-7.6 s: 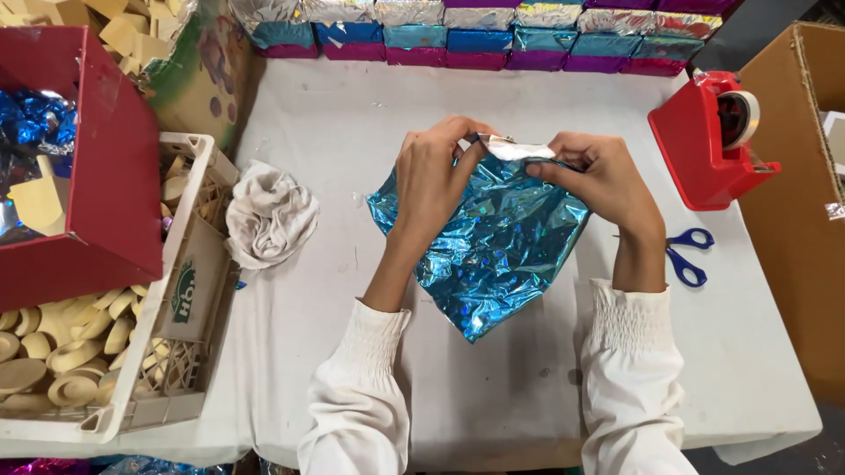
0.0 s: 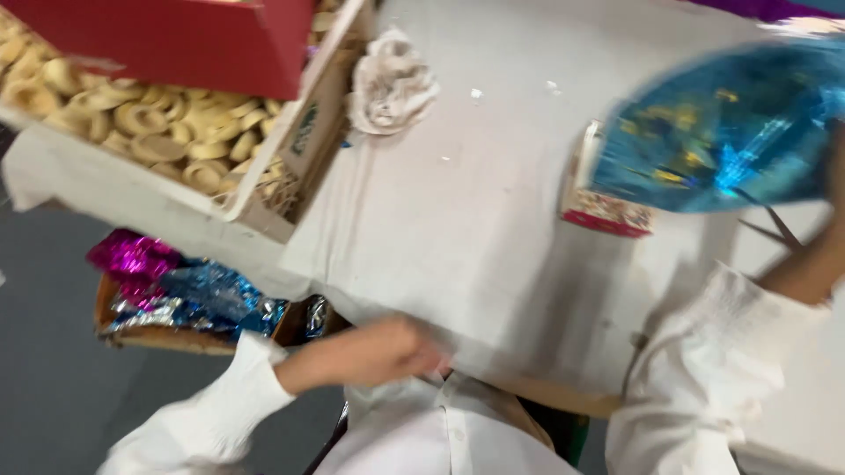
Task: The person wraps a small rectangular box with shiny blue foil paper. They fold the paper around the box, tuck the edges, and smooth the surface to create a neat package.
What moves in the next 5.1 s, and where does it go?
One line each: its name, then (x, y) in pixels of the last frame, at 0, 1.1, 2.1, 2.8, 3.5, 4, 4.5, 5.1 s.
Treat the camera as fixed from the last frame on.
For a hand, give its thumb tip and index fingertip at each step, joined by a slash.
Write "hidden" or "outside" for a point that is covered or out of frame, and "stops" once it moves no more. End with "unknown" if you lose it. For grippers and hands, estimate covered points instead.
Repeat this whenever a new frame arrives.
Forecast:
shiny blue foil sheet with silver back: hidden (610, 174) (606, 155) (627, 143) (590, 138) (619, 72) (621, 54) (619, 62)
left hand: (423, 377)/(419, 375) (669, 48)/(645, 32) (678, 61)/(679, 50) (673, 18)/outside (602, 19)/(567, 25) (687, 82)/(689, 74) (706, 146)/(704, 132) (693, 81)/(679, 83)

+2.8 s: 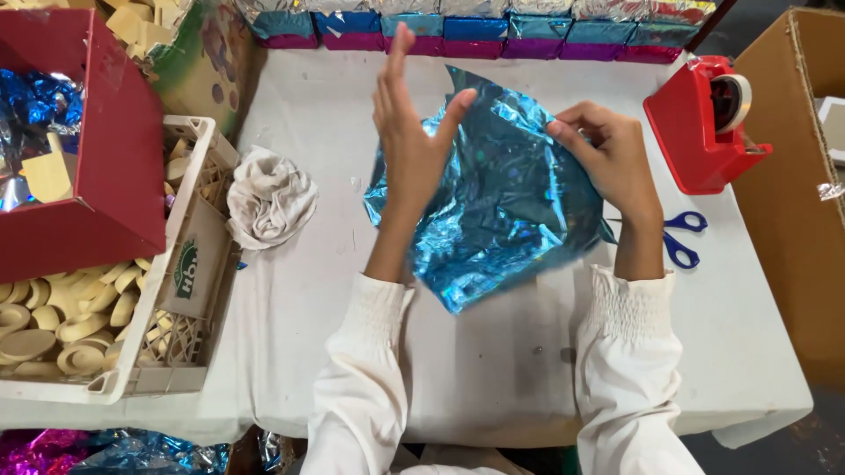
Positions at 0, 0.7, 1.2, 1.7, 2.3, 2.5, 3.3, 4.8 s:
shiny blue foil sheet with silver back: (491, 198) (458, 201) (465, 133) (458, 122) (457, 131) (458, 118) (510, 111) (494, 142)
left hand: (477, 98)/(408, 34) (425, 102)/(400, 111) (511, 145)/(511, 138) (554, 187)/(547, 175) (520, 139)/(512, 139) (511, 138)/(502, 141) (384, 108)/(379, 112) (376, 103)/(360, 94)
right hand: (551, 128)/(553, 125) (545, 186)/(558, 170) (563, 142)/(573, 135) (549, 149)/(554, 140) (542, 151)/(554, 147) (540, 151)/(551, 143) (584, 140)/(607, 134) (591, 154)/(602, 147)

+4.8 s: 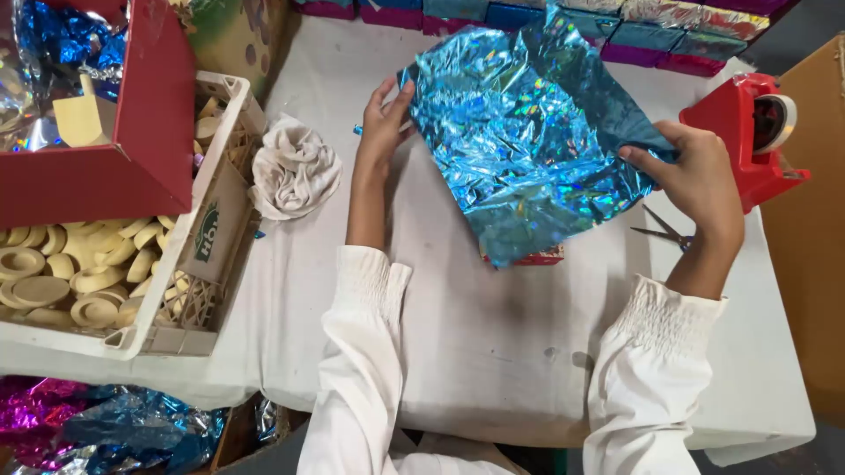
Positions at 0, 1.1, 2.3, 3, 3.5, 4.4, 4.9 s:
shiny blue foil sheet with silver back: (526, 136) (535, 204) (561, 206) (591, 160) (557, 223) (415, 84) (449, 144)
small cream and pink patterned box: (535, 255) (535, 255) (535, 255) (535, 255) (529, 236) (523, 220) (534, 240)
left hand: (409, 86)/(392, 76) (544, 136)/(523, 143) (573, 158)/(572, 135) (543, 164)/(514, 167) (535, 155)/(532, 123) (373, 57)/(367, 48) (495, 150)/(499, 143)
right hand: (625, 156)/(637, 150) (566, 162)/(573, 154) (574, 163)/(581, 109) (636, 125)/(667, 84) (662, 130)/(677, 84) (526, 240)/(528, 167) (544, 230)/(553, 197)

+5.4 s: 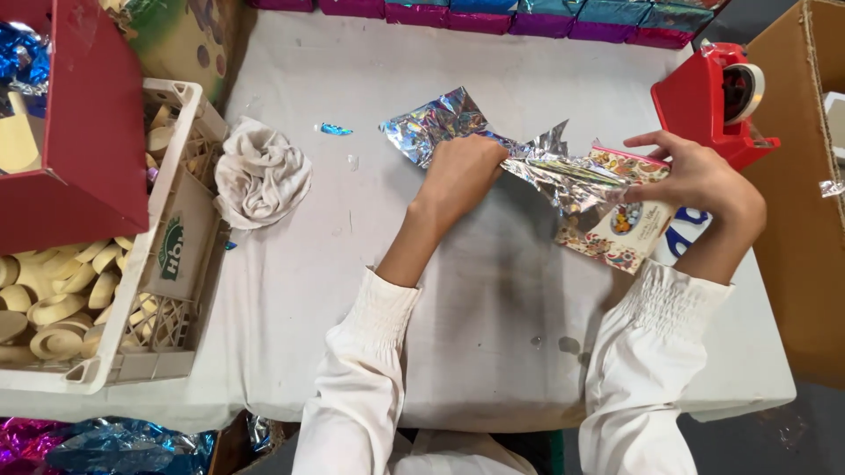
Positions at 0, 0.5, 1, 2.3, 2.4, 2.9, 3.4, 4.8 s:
shiny blue foil sheet with silver back: (499, 152) (515, 148) (468, 153) (448, 137) (462, 129) (480, 159) (494, 154) (502, 175)
small cream and pink patterned box: (618, 208) (640, 180) (608, 188) (686, 95) (685, 86) (685, 78) (632, 86) (505, 138)
left hand: (498, 164)/(495, 167) (491, 146)/(498, 143) (535, 199)/(524, 146) (489, 206)/(485, 157) (490, 203)/(491, 155) (540, 222)/(514, 183) (544, 240)/(545, 182) (531, 257)/(520, 182)
right hand: (627, 202)/(628, 146) (636, 187)/(650, 116) (602, 190)/(599, 132) (744, 60)/(770, 48) (749, 52)/(775, 43) (764, 76)/(812, 48) (725, 58)/(765, 29) (547, 122)/(546, 109)

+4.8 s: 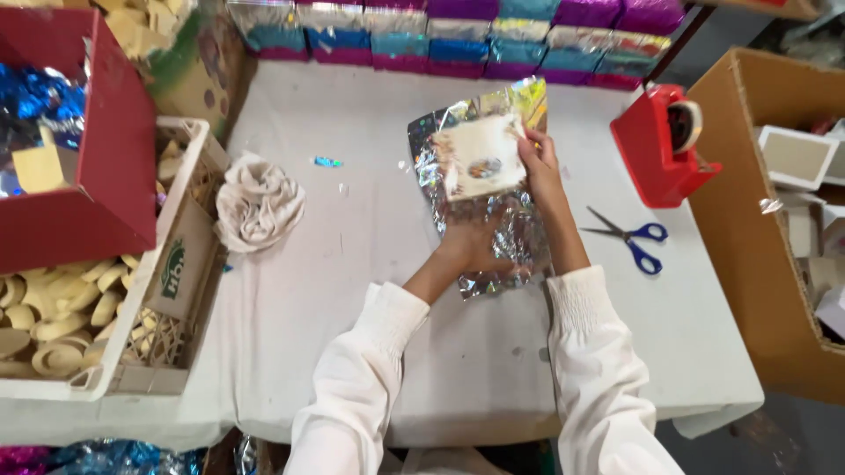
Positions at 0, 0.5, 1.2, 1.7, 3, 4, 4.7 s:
shiny blue foil sheet with silver back: (481, 191) (501, 183) (507, 166) (507, 166) (512, 164) (509, 163) (500, 168)
small cream and pink patterned box: (481, 157) (527, 153) (495, 165) (505, 173) (514, 172) stops
left hand: (515, 269)/(502, 198) (502, 232)/(489, 200) (469, 193)/(468, 187) (469, 191)/(467, 184) (490, 204)/(463, 170) (492, 220)/(457, 177) (476, 212)/(478, 166)
right hand: (521, 141)/(521, 130) (522, 156)/(543, 136) (506, 155)/(513, 147) (534, 175)/(543, 161) (562, 166)/(570, 154) (521, 206)/(537, 157) (543, 177)/(552, 171)

